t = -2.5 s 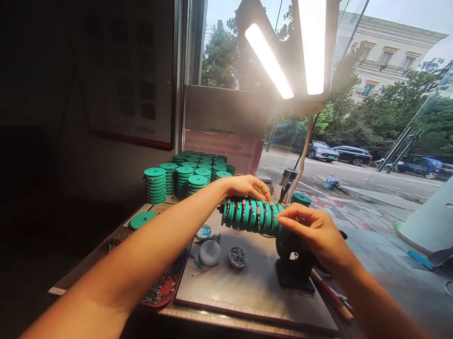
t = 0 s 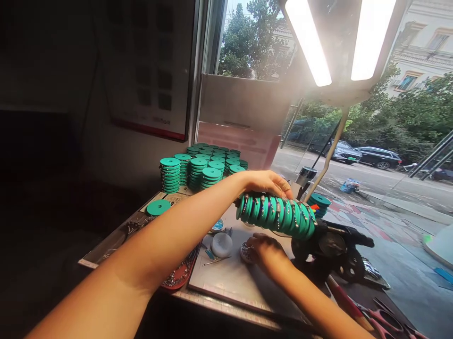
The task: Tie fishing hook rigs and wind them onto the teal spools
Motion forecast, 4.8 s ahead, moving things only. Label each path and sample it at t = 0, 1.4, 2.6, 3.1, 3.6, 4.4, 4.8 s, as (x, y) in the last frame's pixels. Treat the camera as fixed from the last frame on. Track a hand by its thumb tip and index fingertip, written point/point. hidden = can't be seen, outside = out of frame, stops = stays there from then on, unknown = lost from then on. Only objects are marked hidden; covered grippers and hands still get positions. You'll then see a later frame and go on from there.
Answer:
right hand: (251, 247)/(248, 248) (289, 210)/(289, 215) (287, 218)/(297, 228) (254, 250)/(251, 252) (255, 250)/(253, 255) (289, 223)/(287, 227) (284, 223)/(284, 227)

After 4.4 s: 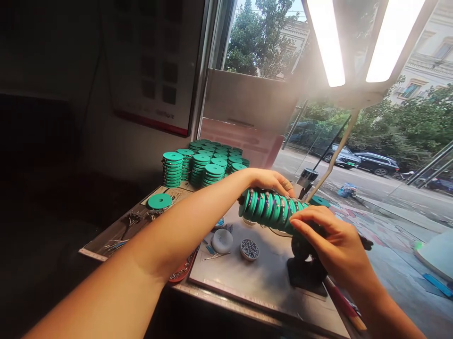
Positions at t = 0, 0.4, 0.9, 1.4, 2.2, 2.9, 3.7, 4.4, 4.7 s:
left hand: (289, 199)/(294, 200) (289, 200)/(293, 200) (288, 200)/(294, 201) (289, 202)/(293, 203) (288, 200)/(293, 201) (288, 202)/(292, 202) (284, 201)/(290, 202) (279, 193)/(288, 195) (281, 191)/(288, 193)
right hand: (294, 222)/(292, 225) (289, 222)/(289, 226) (286, 227)/(285, 231) (286, 233)/(284, 236) (280, 229)/(285, 235) (285, 232)/(283, 234) (291, 214)/(292, 218) stops

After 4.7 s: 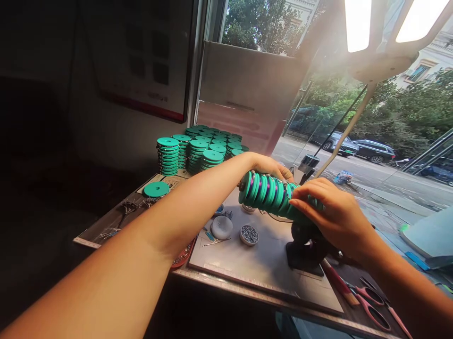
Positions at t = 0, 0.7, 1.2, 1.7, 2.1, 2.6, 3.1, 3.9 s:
left hand: (281, 177)/(289, 178) (286, 185)/(291, 186) stops
right hand: (292, 199)/(294, 203) (289, 200)/(293, 205) (264, 232)/(258, 237) (249, 230)/(247, 235) (249, 227)/(246, 233) (248, 228)/(245, 233) (288, 210)/(283, 212) (272, 197)/(272, 201)

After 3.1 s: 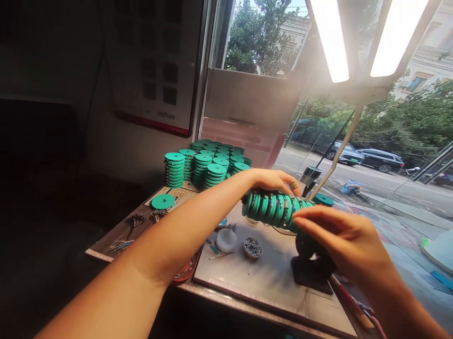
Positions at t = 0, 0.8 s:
right hand: (290, 224)/(286, 225) (275, 211)/(275, 215)

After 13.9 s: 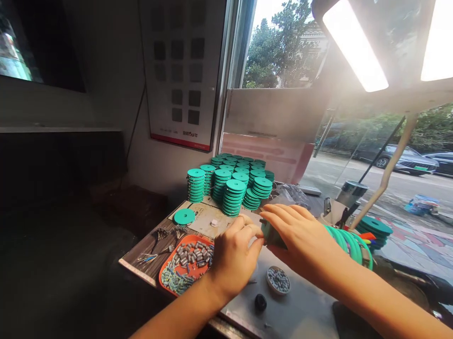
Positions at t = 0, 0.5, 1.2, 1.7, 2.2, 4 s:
left hand: (260, 237)/(266, 241) (265, 243)/(273, 242) (251, 249)/(258, 254) (249, 215)/(247, 212) (249, 238)/(250, 240) (240, 243)/(243, 238)
right hand: (274, 235)/(261, 220) (275, 233)/(260, 220) (267, 243)/(261, 218) (263, 254)/(250, 229) (255, 244)/(254, 243) unknown

